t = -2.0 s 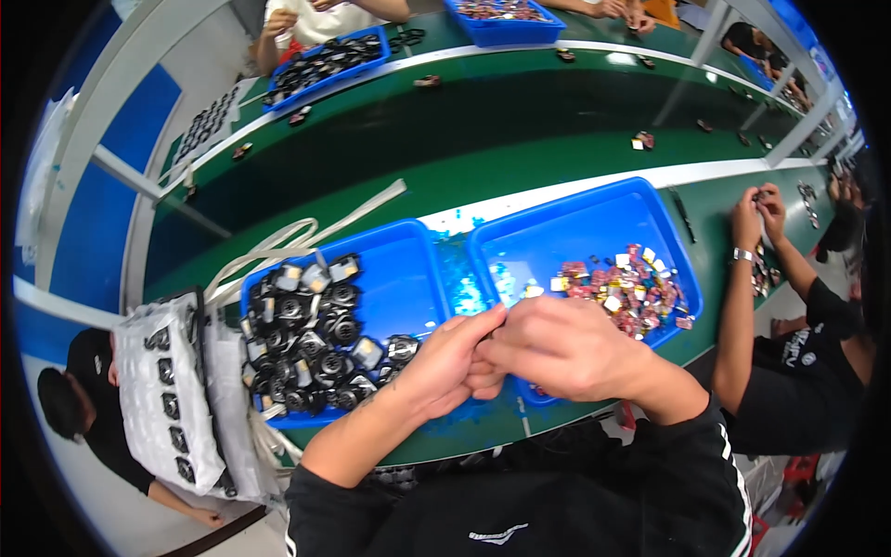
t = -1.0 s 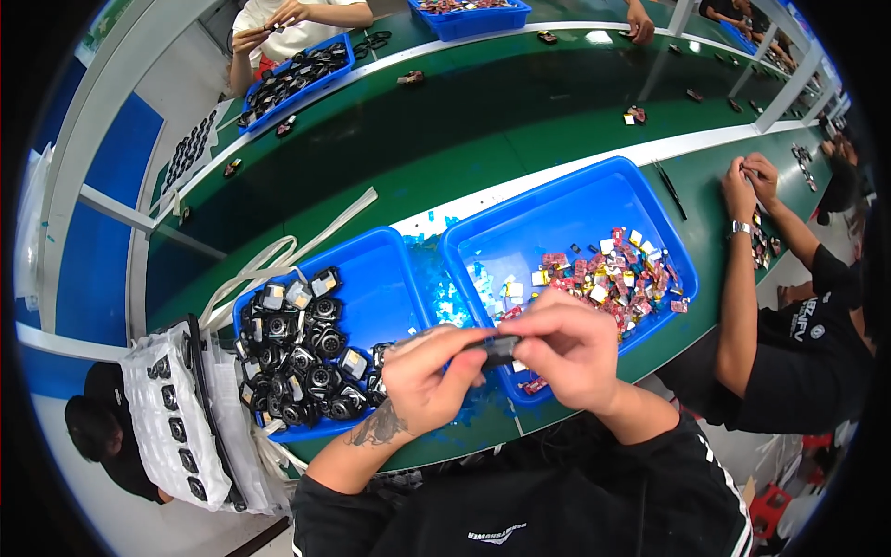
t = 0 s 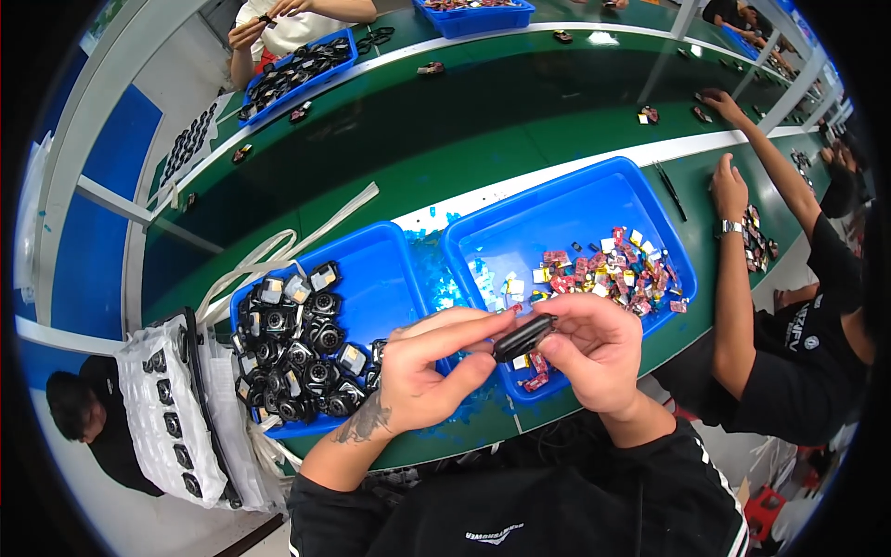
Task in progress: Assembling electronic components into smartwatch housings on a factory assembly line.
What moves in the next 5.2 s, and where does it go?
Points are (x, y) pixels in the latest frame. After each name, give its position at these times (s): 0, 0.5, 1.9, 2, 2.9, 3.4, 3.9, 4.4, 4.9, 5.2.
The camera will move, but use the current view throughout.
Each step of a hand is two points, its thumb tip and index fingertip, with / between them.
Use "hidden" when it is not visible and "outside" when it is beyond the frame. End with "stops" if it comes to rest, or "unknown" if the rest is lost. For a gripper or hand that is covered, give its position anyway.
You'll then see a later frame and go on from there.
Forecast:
black smartwatch housing: (523, 337) (519, 332) (410, 328) (408, 317) (389, 319) (388, 336) (412, 334) (391, 336) (436, 337) (414, 344)
red circuit board with battery: hidden hidden (468, 326) (450, 339) hidden hidden hidden (427, 394) (444, 388) (402, 336)
left hand: (486, 348)/(495, 306) (492, 349)/(495, 321) (477, 299)/(462, 299) (466, 287)/(467, 282) (476, 315)/(482, 263) (482, 319)/(489, 267) (474, 313)/(481, 265) (471, 321)/(485, 294) (485, 344)/(492, 318) (493, 331)/(501, 307)
right hand: (540, 347)/(533, 300) (526, 340)/(521, 318) (539, 333)/(526, 311) (542, 286)/(539, 271) (501, 313)/(502, 301) (500, 307)/(501, 297) (495, 303)/(515, 286) (495, 343)/(504, 324) (522, 331)/(523, 317) (515, 325)/(522, 298)

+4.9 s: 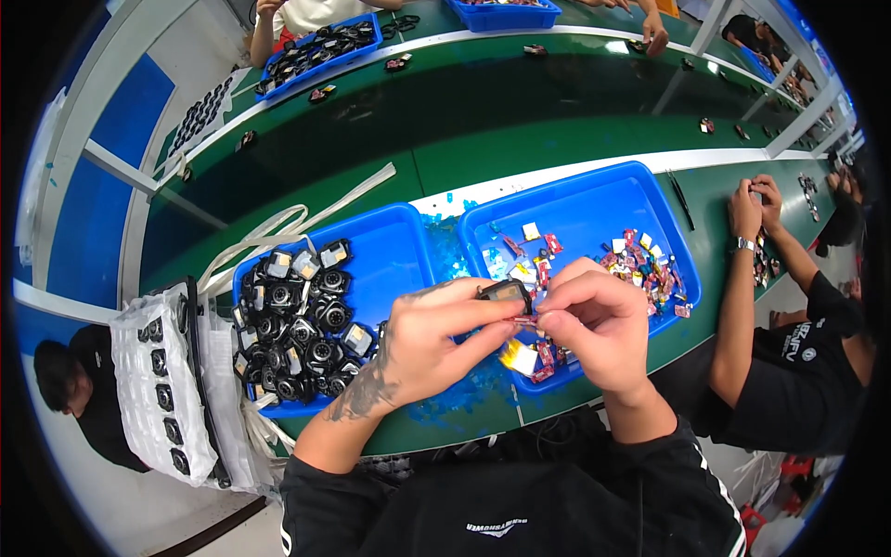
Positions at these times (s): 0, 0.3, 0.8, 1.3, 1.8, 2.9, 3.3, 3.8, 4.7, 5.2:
black smartwatch housing: (505, 295) (502, 293) (494, 287) (488, 134) (568, 136) stops
red circuit board with battery: (523, 344) (496, 281) (505, 280) (492, 128) (568, 130) stops
black smartwatch housing: hidden hidden hidden hidden (363, 237) (463, 261) (429, 265) (461, 260) (478, 244) (484, 257)
red circuit board with battery: hidden hidden hidden hidden hidden (499, 270) (477, 266) (496, 264) hidden hidden
left hand: (500, 330)/(510, 304) (509, 317)/(517, 294) (511, 311)/(506, 249) (352, 244)/(344, 239) (379, 247)/(362, 224) (502, 292)/(497, 281) (467, 262)/(465, 267) (472, 265)/(484, 246) (478, 276)/(478, 225) (476, 289)/(479, 234)
right hand: (539, 319)/(541, 305) (532, 313)/(541, 286) (526, 296)/(545, 252) (503, 153)/(516, 123) (512, 220)/(519, 213) (501, 273)/(507, 269) (490, 250)/(474, 222) (511, 252)/(505, 236) (489, 259)/(488, 250) (495, 268)/(515, 256)

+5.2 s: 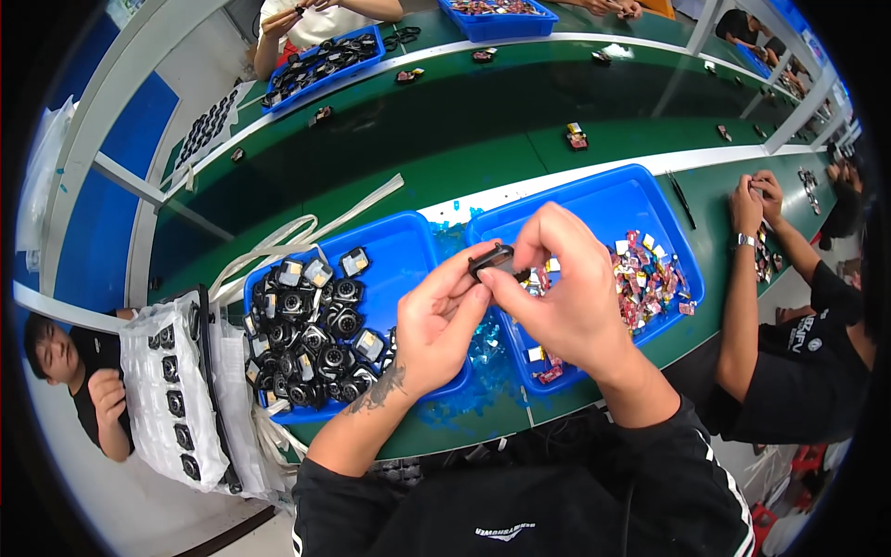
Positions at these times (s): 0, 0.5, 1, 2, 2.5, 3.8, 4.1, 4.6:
black smartwatch housing: (491, 260) (481, 266) (470, 267) (489, 262) (480, 268) (478, 260) (485, 255) (488, 258)
red circuit board with battery: hidden (509, 287) (502, 301) (507, 299) (498, 295) (488, 296) (492, 287) (497, 290)
left hand: (484, 292)/(486, 239) (482, 292)/(502, 265) (486, 293)/(487, 272) (497, 302)/(503, 254) (495, 290)/(487, 238) stops
right hand: (502, 271)/(521, 258) (528, 281)/(525, 267) (527, 277)/(531, 271) (515, 288)/(532, 264) (506, 277)/(512, 232) (522, 270)/(526, 247) (522, 268)/(533, 235) (520, 268)/(538, 242)

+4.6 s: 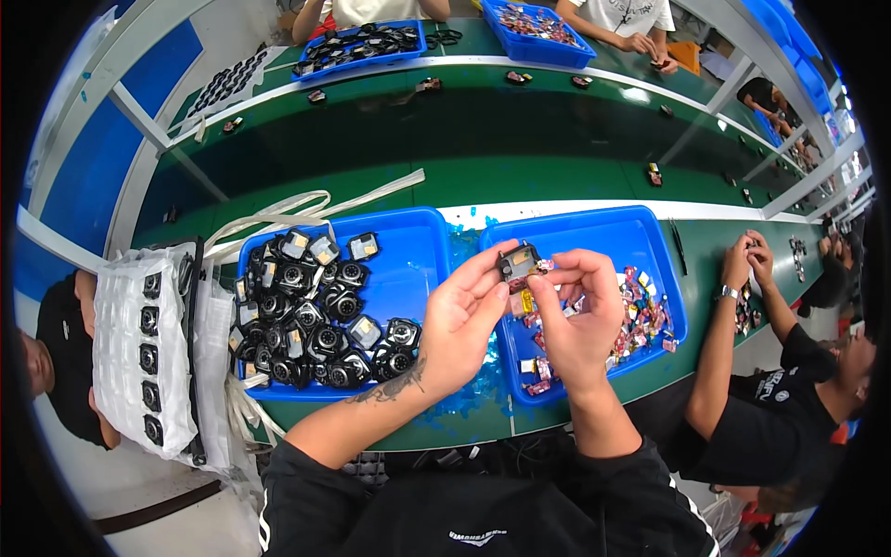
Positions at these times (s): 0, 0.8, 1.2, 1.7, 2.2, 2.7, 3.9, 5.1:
black smartwatch housing: (519, 263) (502, 271) (466, 229) (534, 173) stops
red circuit board with battery: (523, 294) (507, 297) (473, 249) (529, 169) stops
black smartwatch housing: (363, 246) (363, 246) (363, 246) (371, 252) (378, 257) (492, 265) (480, 270) (510, 265)
left hand: (507, 287)/(510, 243) (500, 280)/(504, 259) (460, 233)/(451, 207) (372, 243)/(374, 228) (371, 249)/(363, 235) (517, 303)/(521, 281) (501, 293)/(515, 272) (504, 296)/(513, 250)
right hand: (535, 280)/(557, 258) (515, 286)/(532, 242) (489, 233)/(492, 192) (538, 173)/(546, 163) (539, 269)/(537, 257) (534, 286)/(538, 270) (521, 284)/(519, 270) (516, 285)/(520, 281)

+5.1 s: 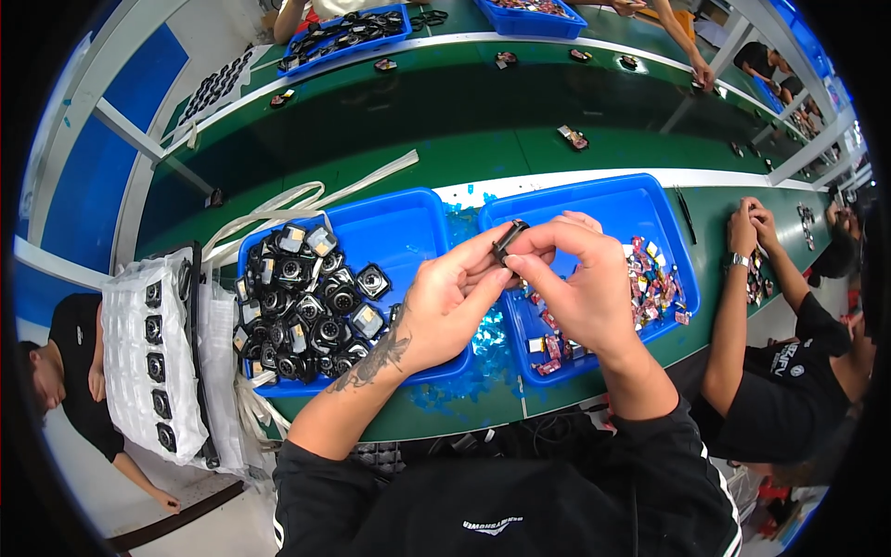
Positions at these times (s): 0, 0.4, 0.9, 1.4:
red circuit board with battery: hidden hidden (532, 271) (526, 295)
left hand: (506, 275)/(513, 226) (506, 278)/(516, 228) (505, 272)/(530, 243) (508, 283)/(517, 260)
right hand: (517, 262)/(521, 257) (525, 256)/(542, 244) (541, 265)/(544, 247) (546, 275)/(544, 270)

